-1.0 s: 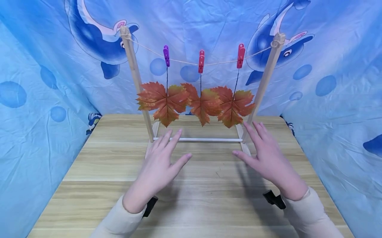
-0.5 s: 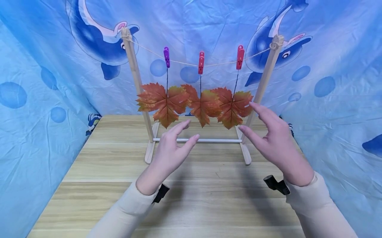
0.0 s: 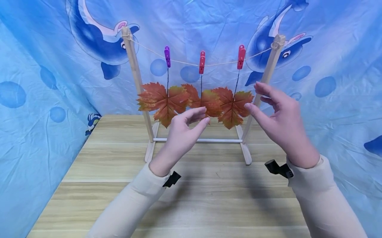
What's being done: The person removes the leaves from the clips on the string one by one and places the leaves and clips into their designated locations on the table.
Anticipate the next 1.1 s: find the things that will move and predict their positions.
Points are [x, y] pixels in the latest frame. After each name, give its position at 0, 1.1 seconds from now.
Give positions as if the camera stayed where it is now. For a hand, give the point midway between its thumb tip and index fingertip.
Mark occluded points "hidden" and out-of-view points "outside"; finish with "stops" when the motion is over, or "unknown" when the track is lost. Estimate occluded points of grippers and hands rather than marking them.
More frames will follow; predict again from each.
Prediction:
left hand: [206, 114] [228, 82]
right hand: [249, 95] [249, 50]

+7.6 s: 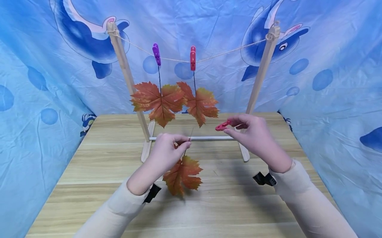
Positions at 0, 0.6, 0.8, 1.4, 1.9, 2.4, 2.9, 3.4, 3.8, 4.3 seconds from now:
orange maple leaf: [182, 175] [172, 183] [168, 185] [162, 188] [161, 189] [162, 190] [162, 191] [162, 191] [159, 188] [159, 188]
red clothespin: [223, 126] [221, 136] [219, 139] [220, 148] [221, 150] [221, 152] [221, 152] [221, 153] [220, 152] [218, 152]
left hand: [188, 144] [179, 149] [175, 151] [167, 155] [166, 158] [167, 160] [168, 162] [167, 162] [170, 157] [176, 143]
right hand: [223, 127] [222, 137] [221, 142] [221, 150] [221, 152] [221, 154] [221, 156] [222, 156] [222, 153] [220, 143]

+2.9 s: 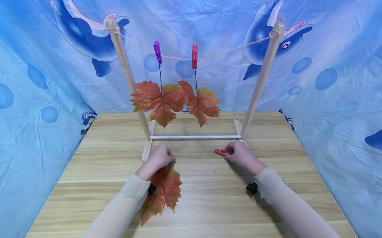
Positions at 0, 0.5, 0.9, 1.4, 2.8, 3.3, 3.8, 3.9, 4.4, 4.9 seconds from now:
left hand: [169, 161] [168, 161] [171, 156] [177, 143] [183, 115] [186, 100] [188, 87] [188, 85] [190, 79] [194, 76]
right hand: [222, 155] [223, 156] [223, 152] [221, 143] [215, 104] [209, 82] [203, 61] [202, 57] [196, 45] [189, 53]

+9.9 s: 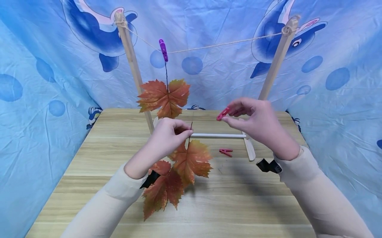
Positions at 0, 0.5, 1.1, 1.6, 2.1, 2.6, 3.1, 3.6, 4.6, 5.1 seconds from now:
orange maple leaf: [190, 161] [177, 172] [167, 181] [165, 185] [162, 186] [161, 187] [162, 188] [163, 188] [164, 188] [160, 187]
red clothespin: [223, 114] [221, 125] [220, 138] [222, 145] [222, 151] [223, 153] [224, 157] [224, 160] stops
left hand: [190, 134] [180, 140] [171, 147] [167, 151] [163, 154] [162, 156] [163, 158] [164, 160] [167, 155] [172, 143]
right hand: [222, 116] [219, 126] [220, 140] [220, 146] [223, 153] [224, 156] [226, 160] [225, 163] [226, 163] [224, 155]

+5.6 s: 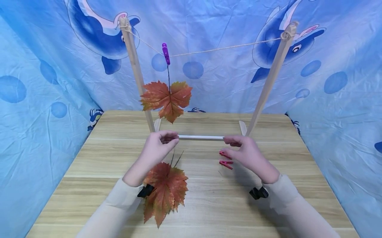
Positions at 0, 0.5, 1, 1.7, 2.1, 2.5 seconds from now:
left hand: [175, 138] [170, 128] [165, 114] [158, 92] [155, 82] [156, 74]
right hand: [219, 146] [211, 130] [200, 111] [187, 87] [182, 74] [172, 55]

